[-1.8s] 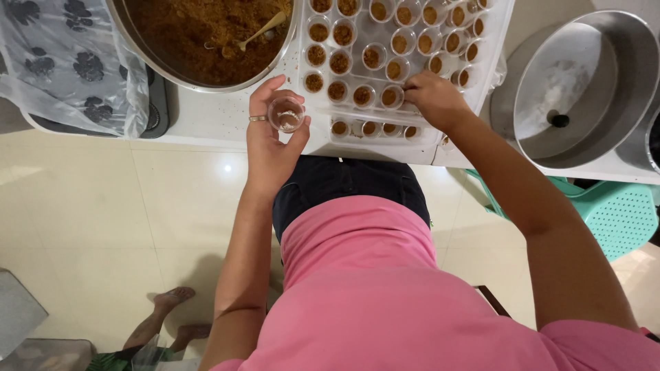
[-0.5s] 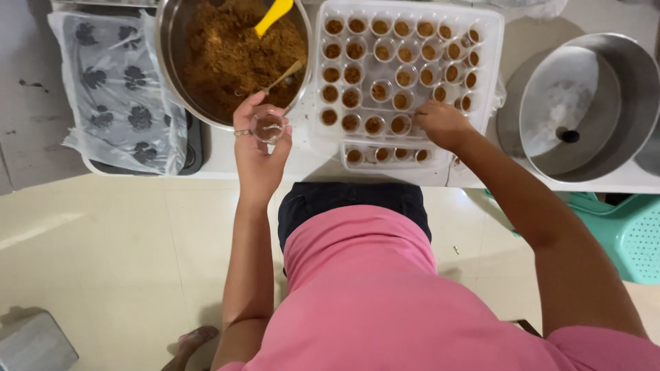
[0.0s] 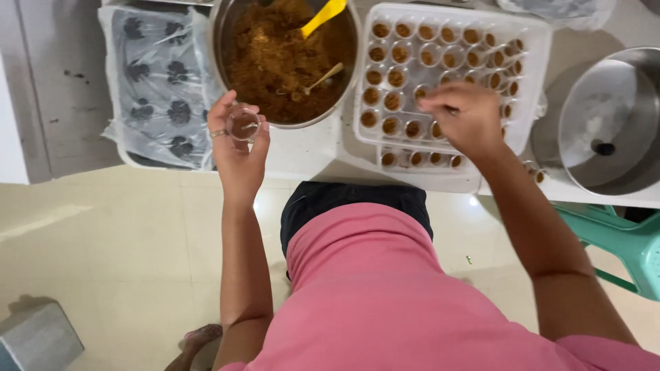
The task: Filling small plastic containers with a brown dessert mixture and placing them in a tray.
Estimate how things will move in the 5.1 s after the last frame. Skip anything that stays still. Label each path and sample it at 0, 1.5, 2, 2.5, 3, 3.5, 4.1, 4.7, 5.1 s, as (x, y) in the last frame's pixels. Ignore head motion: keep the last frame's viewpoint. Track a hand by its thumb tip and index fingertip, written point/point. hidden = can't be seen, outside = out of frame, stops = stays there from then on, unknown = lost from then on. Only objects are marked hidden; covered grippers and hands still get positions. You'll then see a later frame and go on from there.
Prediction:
empty clear plastic cup: (243, 125) (247, 121) (250, 125) (252, 122) (256, 122) stops
left hand: (264, 124)/(232, 95) (268, 124)/(240, 93) (270, 127)/(241, 98) (275, 125)/(245, 95) (277, 124)/(249, 95) stops
right hand: (427, 98)/(424, 102) (450, 115)/(460, 110) (429, 122)/(420, 104) (424, 118)/(415, 112) (423, 115)/(412, 107) (411, 134)/(409, 113) (406, 129)/(408, 120) (417, 128)/(412, 125) (419, 129)/(414, 125)

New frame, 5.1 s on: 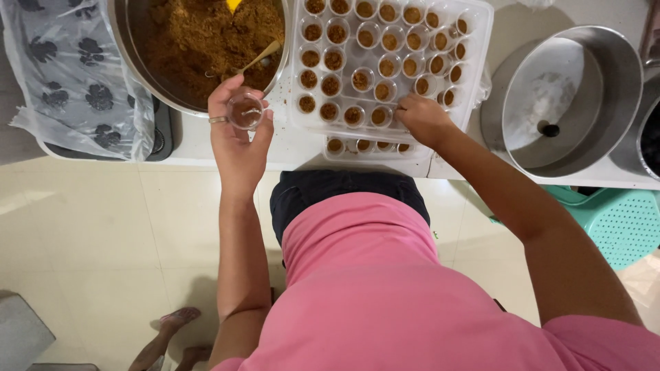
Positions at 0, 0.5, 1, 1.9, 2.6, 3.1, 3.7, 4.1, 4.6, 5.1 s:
empty clear plastic cup: (245, 111) (244, 111) (241, 110) (234, 124) (254, 120) (292, 99) (290, 103) (296, 104) stops
left hand: (269, 113)/(240, 80) (268, 111)/(238, 78) (266, 112)/(237, 77) (259, 126)/(228, 96) (275, 118)/(249, 86) (315, 103)/(294, 65) (310, 108)/(290, 73) (316, 110)/(298, 71) (316, 110)/(296, 71) (320, 108)/(302, 69)
right hand: (406, 120)/(401, 116) (406, 119)/(401, 115) (404, 119)/(403, 114) (349, 3)/outside (423, 91)/(426, 61) (432, 120)/(446, 113) (434, 111)/(441, 106) (439, 106)/(435, 106) (440, 101)/(433, 92) (441, 102)/(428, 91)

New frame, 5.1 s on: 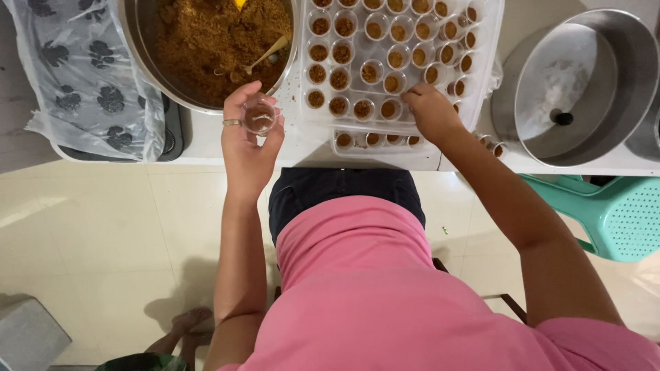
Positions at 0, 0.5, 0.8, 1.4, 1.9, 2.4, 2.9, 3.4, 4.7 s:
empty clear plastic cup: (260, 117) (258, 123) (251, 121) (252, 121) (242, 123) (239, 124) (253, 110) (254, 115) (249, 118)
left hand: (282, 122)/(258, 87) (280, 124)/(258, 90) (274, 123)/(251, 88) (274, 123)/(251, 88) (264, 124)/(239, 95) (258, 121)/(232, 90) (273, 111)/(250, 78) (276, 116)/(254, 83) (270, 117)/(246, 87)
right hand: (416, 107)/(403, 97) (414, 116)/(410, 113) (415, 117)/(408, 114) (418, 117)/(413, 115) (415, 86)/(408, 88) (341, 36)/(336, 21) (415, 108)/(421, 99) (408, 97)/(405, 94) (395, 101)/(394, 102)

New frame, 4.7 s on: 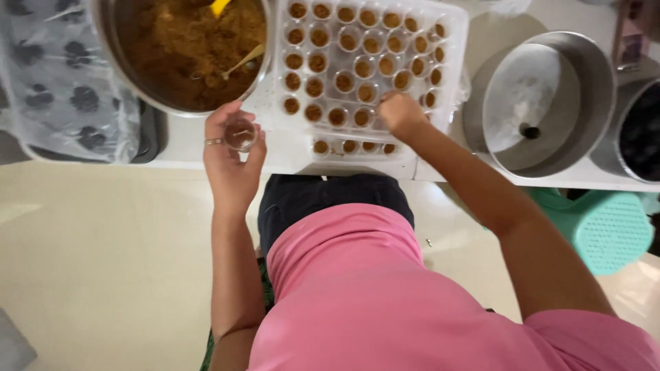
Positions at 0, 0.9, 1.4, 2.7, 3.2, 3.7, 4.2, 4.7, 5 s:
empty clear plastic cup: (240, 134) (269, 128) (351, 105) (358, 115) (352, 113) (307, 120) (313, 116) stops
small cup of brown mixture: (486, 164) (486, 164) (486, 164) (488, 135) (451, 95) (428, 94) (422, 82) (414, 73) (412, 73)
left hand: (261, 132)/(237, 104) (289, 129)/(271, 93) (364, 117)/(362, 77) (374, 120)/(367, 86) (367, 120)/(361, 85) (325, 127)/(312, 92) (332, 124)/(321, 89) stops
right hand: (387, 113)/(386, 114) (345, 82)/(328, 50) (501, 164)/(524, 151) (467, 151)/(474, 132) (434, 109)/(446, 89) (417, 107)/(430, 92) (415, 96)/(423, 78) (393, 99)/(404, 96) (401, 95)/(409, 98)

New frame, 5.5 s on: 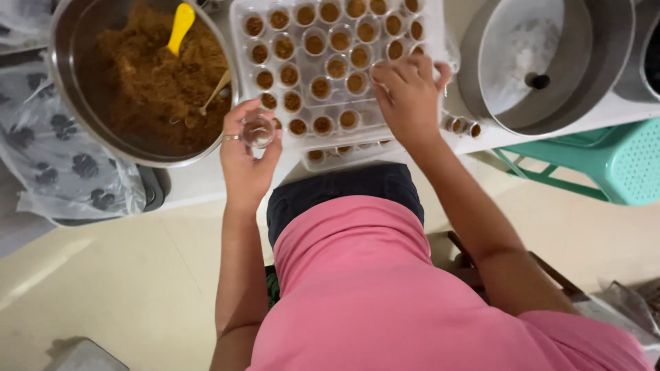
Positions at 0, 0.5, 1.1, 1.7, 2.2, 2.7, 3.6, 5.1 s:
empty clear plastic cup: (258, 132) (291, 115) (299, 122) (302, 119) (292, 125) (232, 138) (285, 116) (120, 109)
small cup of brown mixture: (374, 67) (385, 75) (385, 75) (385, 75) (385, 75) (385, 75) (385, 75) hidden
small cup of brown mixture: (457, 126) (457, 126) (457, 126) (456, 125) (390, 110) (383, 105) (370, 95) hidden
small cup of brown mixture: (473, 130) (473, 130) (473, 130) (473, 130) (473, 130) (473, 130) (473, 130) (134, 85)
left hand: (281, 135)/(258, 104) (312, 122)/(294, 86) (318, 127)/(303, 93) (320, 123)/(305, 91) (312, 128)/(295, 95) (253, 138)/(228, 108) (303, 123)/(289, 87) (146, 99)/(127, 101)
right hand: (377, 88)/(378, 76) (455, 145)/(461, 116) (455, 148)/(457, 119) (469, 135)/(464, 128) (386, 126)/(390, 105) (341, 112)/(330, 89) (503, 121)/(534, 104) (162, 101)/(133, 66)

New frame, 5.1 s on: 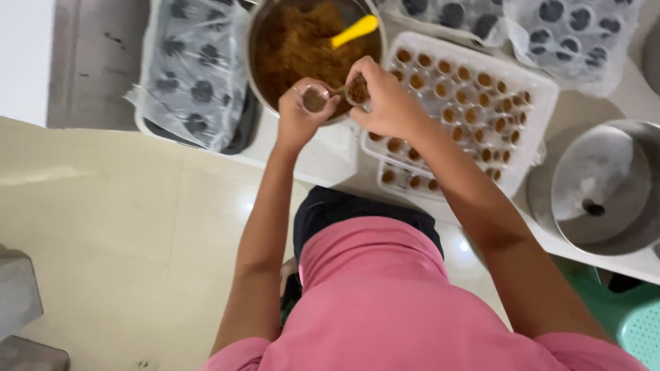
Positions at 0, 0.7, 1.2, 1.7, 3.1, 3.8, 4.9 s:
empty clear plastic cup: (315, 99) (300, 82) (315, 78) (323, 74) (341, 48) (346, 77) (338, 80)
small cup of brown mixture: (358, 90) (319, 82) (297, 78) (299, 82) (323, 83) (327, 89) (314, 88)
left hand: (338, 100)/(324, 95) (313, 86)/(305, 76) (304, 78)/(298, 79) (310, 86)/(316, 77) (307, 83)/(323, 70) (327, 104)/(335, 75) (326, 105)/(330, 72)
right hand: (353, 108)/(354, 75) (291, 97)/(318, 81) (306, 89)/(332, 74) (313, 87)/(337, 73) (348, 50)/(359, 49) (338, 88)/(360, 76) (342, 83)/(349, 76)

